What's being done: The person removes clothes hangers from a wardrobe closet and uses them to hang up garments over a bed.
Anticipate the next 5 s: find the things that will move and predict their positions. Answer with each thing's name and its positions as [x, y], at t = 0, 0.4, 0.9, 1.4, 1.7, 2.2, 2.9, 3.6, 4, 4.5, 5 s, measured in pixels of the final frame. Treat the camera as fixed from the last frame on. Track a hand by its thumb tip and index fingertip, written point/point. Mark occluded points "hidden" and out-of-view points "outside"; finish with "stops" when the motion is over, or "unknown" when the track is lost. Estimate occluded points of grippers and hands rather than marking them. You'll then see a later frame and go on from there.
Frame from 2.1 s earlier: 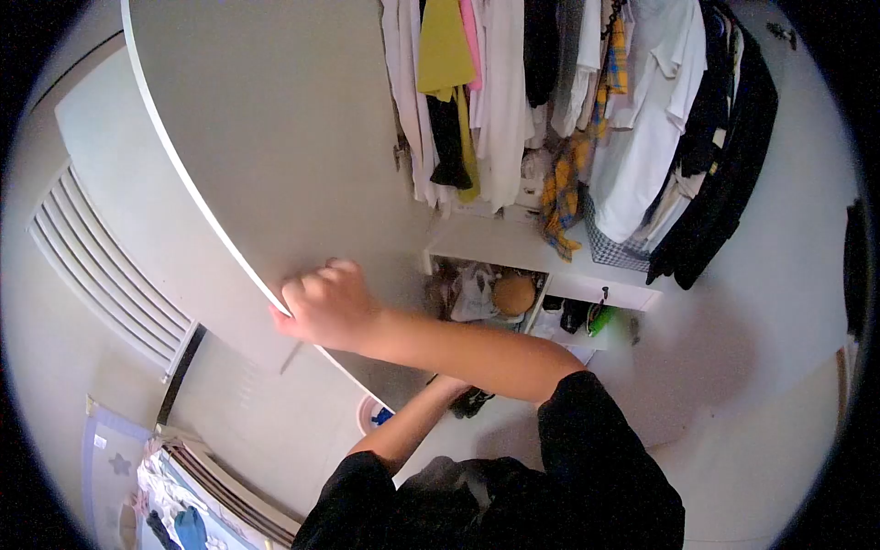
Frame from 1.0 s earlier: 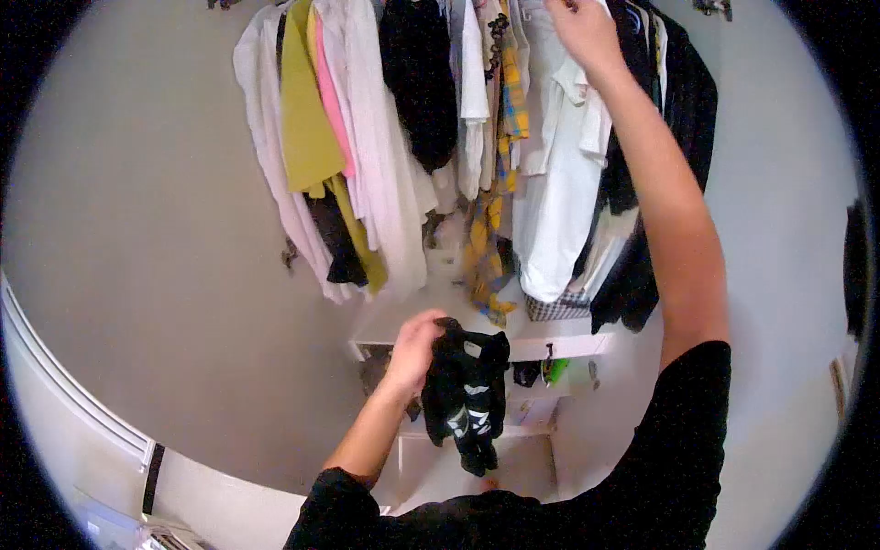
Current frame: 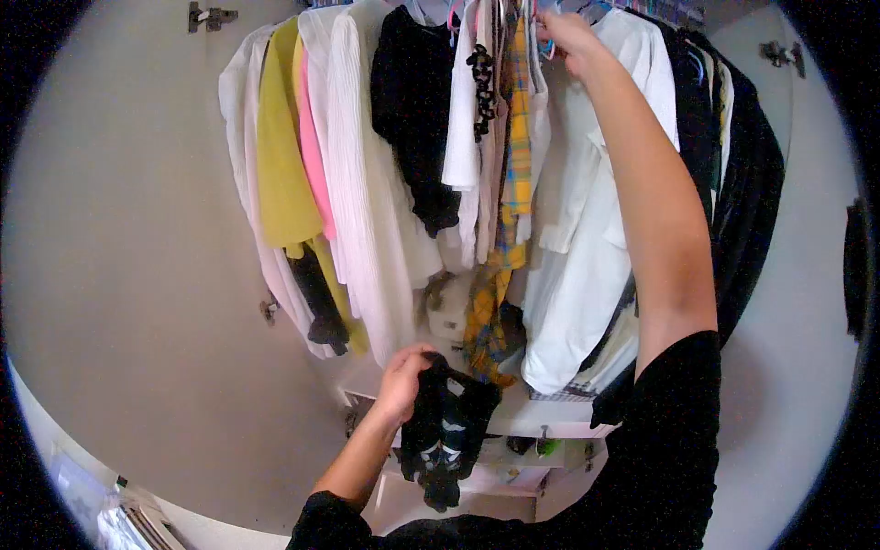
black T-shirt with 00:00 print: [445, 426] [436, 430] [438, 458] [406, 486] [394, 481] [383, 454] [395, 463] [401, 460] [398, 474] [399, 470] [406, 466]
bunch of blue, white and pink hangers: [547, 30] [575, 53] [569, 257] [414, 368] [409, 375] [398, 370] [407, 370] [418, 368] [417, 376] [415, 374] [443, 373]
left hand: [426, 363]/[438, 355] [416, 362]/[431, 355] [448, 385]/[473, 358] [417, 361]/[425, 376] [414, 369]/[421, 384] [404, 362]/[412, 376] [411, 358]/[422, 373] [424, 358]/[434, 371] [423, 366]/[436, 378] [423, 364]/[436, 375] [449, 366]/[474, 359]
right hand: [536, 14]/[529, 27] [572, 44]/[569, 48] [541, 418]/[549, 386] [453, 406]/[449, 393] [425, 97]/[447, 78] [421, 9]/[436, 17] [441, 13]/[436, 28] [541, 154]/[535, 177] [559, 268]/[543, 284] [562, 220]/[546, 233] [505, 445]/[498, 441]

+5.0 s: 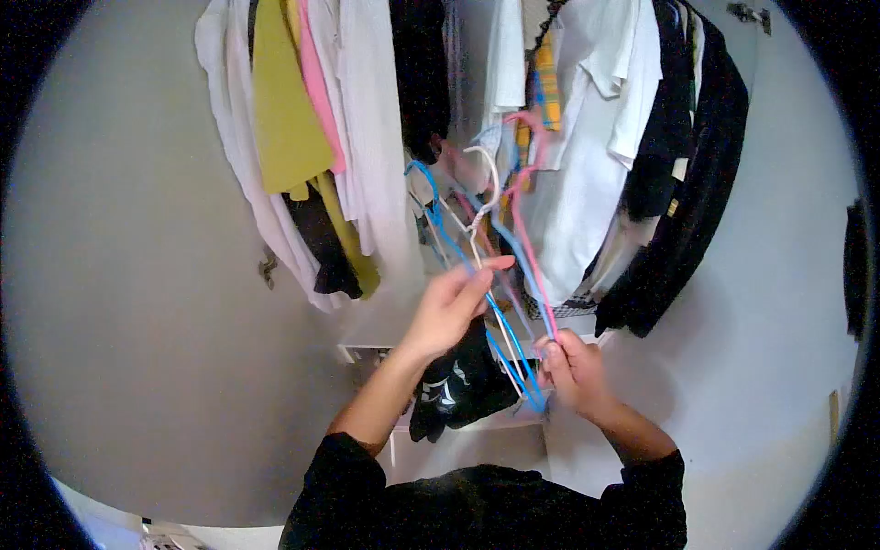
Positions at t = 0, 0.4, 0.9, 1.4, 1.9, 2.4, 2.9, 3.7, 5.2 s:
black T-shirt with 00:00 print: [462, 385] [484, 393] [479, 401] [449, 386] [460, 386] [471, 394] [490, 384] [463, 398] [444, 399]
bunch of blue, white and pink hangers: [481, 282] [510, 297] [493, 293] [466, 289] [469, 285] [488, 292] [523, 293] [491, 282] [451, 314]
left hand: [489, 273]/[507, 265] [511, 279]/[521, 292] [491, 287]/[503, 303] [469, 285]/[480, 301] [467, 279]/[480, 294] [484, 289]/[500, 292] [508, 285]/[521, 288] [477, 293]/[482, 305] [466, 324]/[477, 326]
right hand: [548, 346]/[539, 345] [538, 367]/[529, 366] outside outside outside [620, 228]/[608, 210] [545, 377]/[537, 355] outside [465, 336]/[454, 309]

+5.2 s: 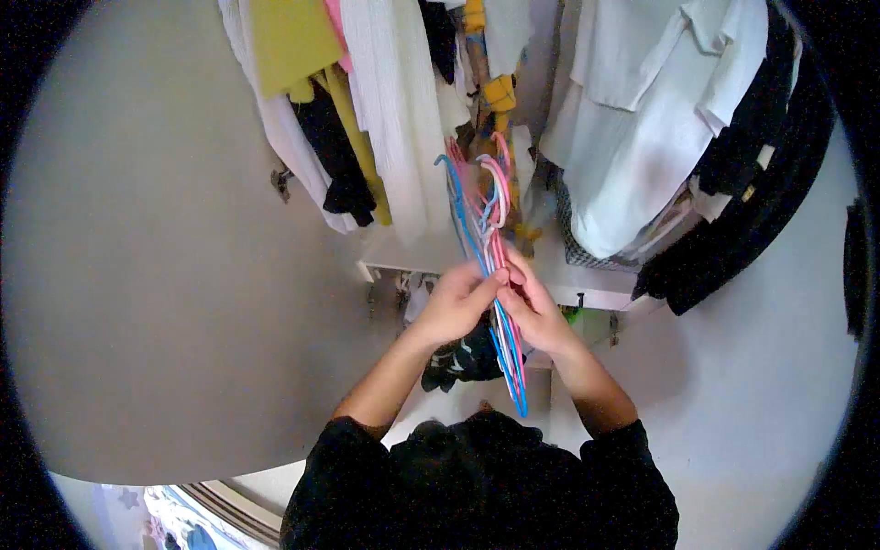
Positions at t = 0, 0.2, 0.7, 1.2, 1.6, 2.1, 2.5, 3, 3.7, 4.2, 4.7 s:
black T-shirt with 00:00 print: [462, 360] [460, 371] [473, 419] [437, 544] outside outside outside outside outside outside outside
bunch of blue, white and pink hangers: [491, 275] [479, 296] [412, 344] [382, 465] outside outside outside outside outside stops
pink hanger: [507, 261] [498, 297] [458, 293] [385, 412] outside outside outside outside outside outside outside
left hand: [502, 275]/[514, 278] [489, 297]/[499, 301] [446, 373]/[459, 372] [432, 502]/[429, 490] outside outside outside outside outside outside outside
right hand: [499, 289]/[490, 253] [494, 311]/[487, 274] [489, 362]/[496, 351] [453, 481]/[444, 469] outside outside outside outside outside outside outside

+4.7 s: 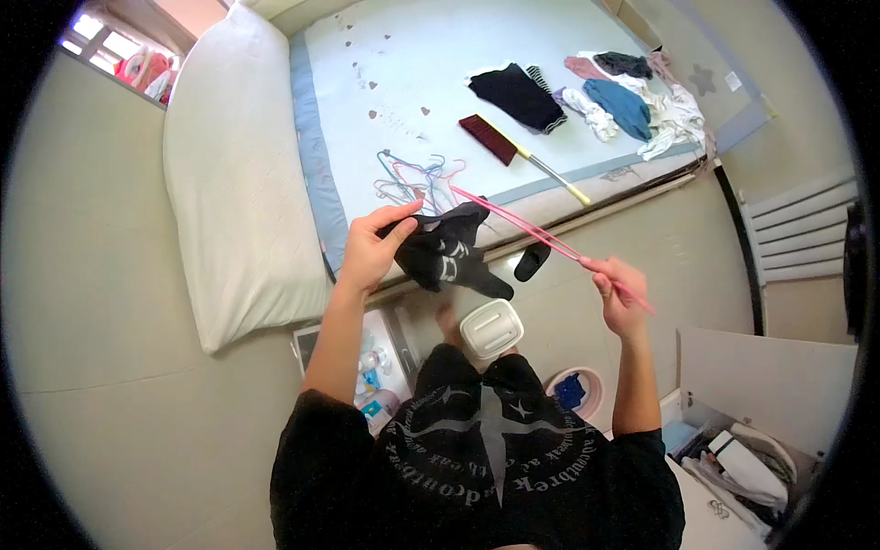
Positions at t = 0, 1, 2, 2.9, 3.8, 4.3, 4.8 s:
black T-shirt with 00:00 print: [445, 252] [533, 303] [519, 269] [608, 314] [591, 306] [562, 291] [596, 318]
pink hanger: [543, 239] [601, 279] [561, 193] [588, 279] [587, 287] [543, 235] [551, 255]
left hand: [415, 225]/[418, 203] [553, 276]/[578, 255] [509, 202]/[518, 195] [537, 256]/[537, 266] [578, 287]/[569, 285] [556, 242]/[547, 246] [562, 263]/[553, 266]
right hand: [594, 275]/[584, 262] [573, 263]/[576, 257] [581, 279]/[588, 272] [665, 298]/[669, 285] [624, 301]/[640, 307] [639, 300]/[646, 282] [676, 307]/[670, 298]

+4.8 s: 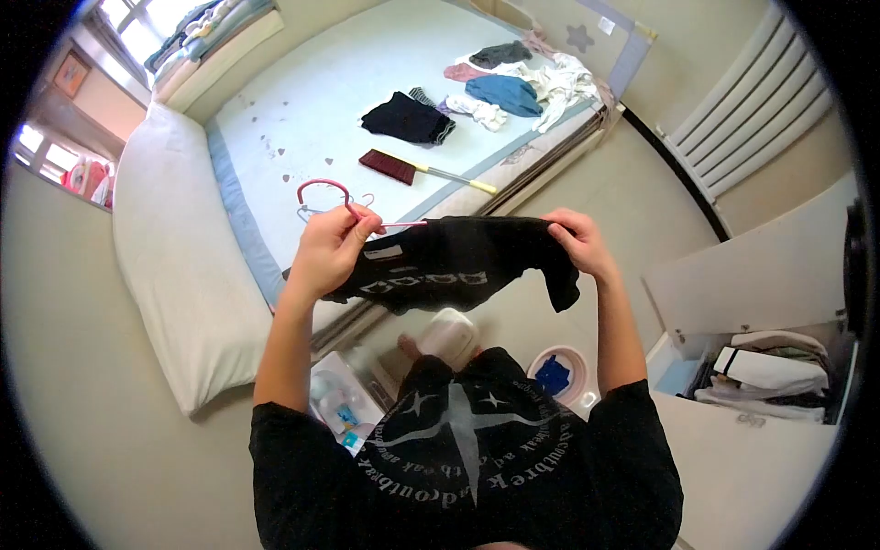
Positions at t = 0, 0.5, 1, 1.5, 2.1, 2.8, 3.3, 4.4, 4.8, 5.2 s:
black T-shirt with 00:00 print: [447, 264] [437, 296] [433, 292] [413, 297] [491, 244] [584, 134] [600, 113] [460, 44] [439, 32] [430, 25]
pink hanger: [364, 220] [431, 232] [466, 213] [480, 239] [538, 187] [600, 118] [590, 97] [426, 27] [407, 22] [394, 13]
left hand: [374, 222]/[374, 229] [441, 243]/[430, 241] [344, 273]/[349, 260] [354, 268]/[355, 259] [443, 217]/[437, 223] [542, 139]/[536, 134] [563, 109]/[561, 99] [422, 29]/[425, 29] [398, 25]/[402, 21] [388, 15]/[390, 13]
right hand: [548, 230]/[540, 225] [502, 251]/[503, 236] [529, 221]/[531, 215] [483, 248]/[485, 245] [539, 186]/[542, 185] [606, 113]/[610, 112] [598, 92]/[601, 90] [522, 39]/[520, 39] [487, 23]/[491, 32] [469, 16]/[469, 15]

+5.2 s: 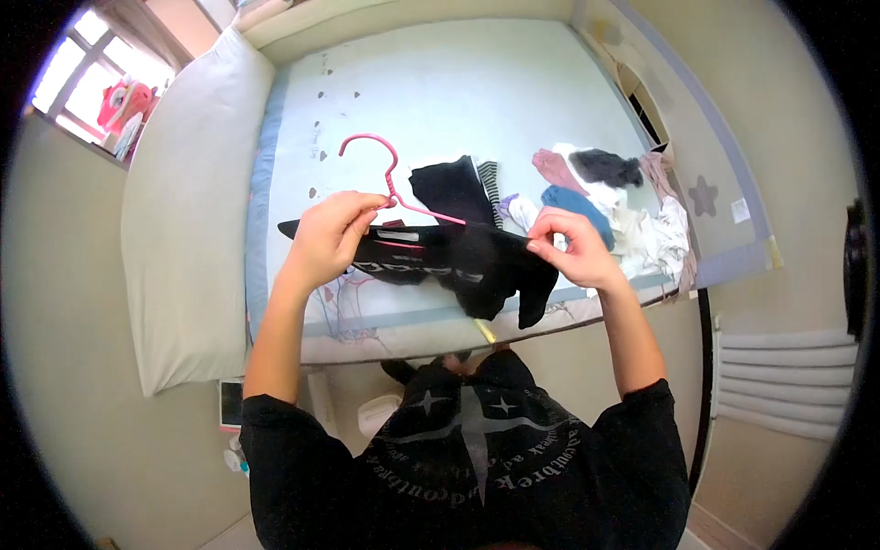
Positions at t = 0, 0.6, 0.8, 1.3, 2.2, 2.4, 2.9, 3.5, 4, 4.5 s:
black T-shirt with 00:00 print: [440, 261] [419, 240] [409, 232] [391, 248] [460, 230] [464, 236] [467, 237] [451, 250] [435, 259] [424, 264]
pink hanger: [395, 199] [364, 172] [340, 181] [271, 260] [429, 178] [435, 180] [436, 180] [446, 183] stops
left hand: [374, 213]/[382, 205] [361, 181]/[362, 182] [340, 186]/[342, 186] [269, 257]/[275, 258] [432, 175]/[430, 179] [439, 177]/[435, 180] [441, 176]/[435, 180] [409, 241]/[400, 232] [372, 275]/[367, 285] [359, 288]/[364, 291]
right hand: [532, 246]/[535, 241] [534, 199]/[541, 181] [517, 207]/[522, 185] [492, 277]/[480, 255] [517, 220]/[518, 219] [521, 222]/[524, 222] [526, 257]/[530, 253] [543, 290]/[545, 288] [450, 300]/[444, 292] [422, 310]/[416, 299]

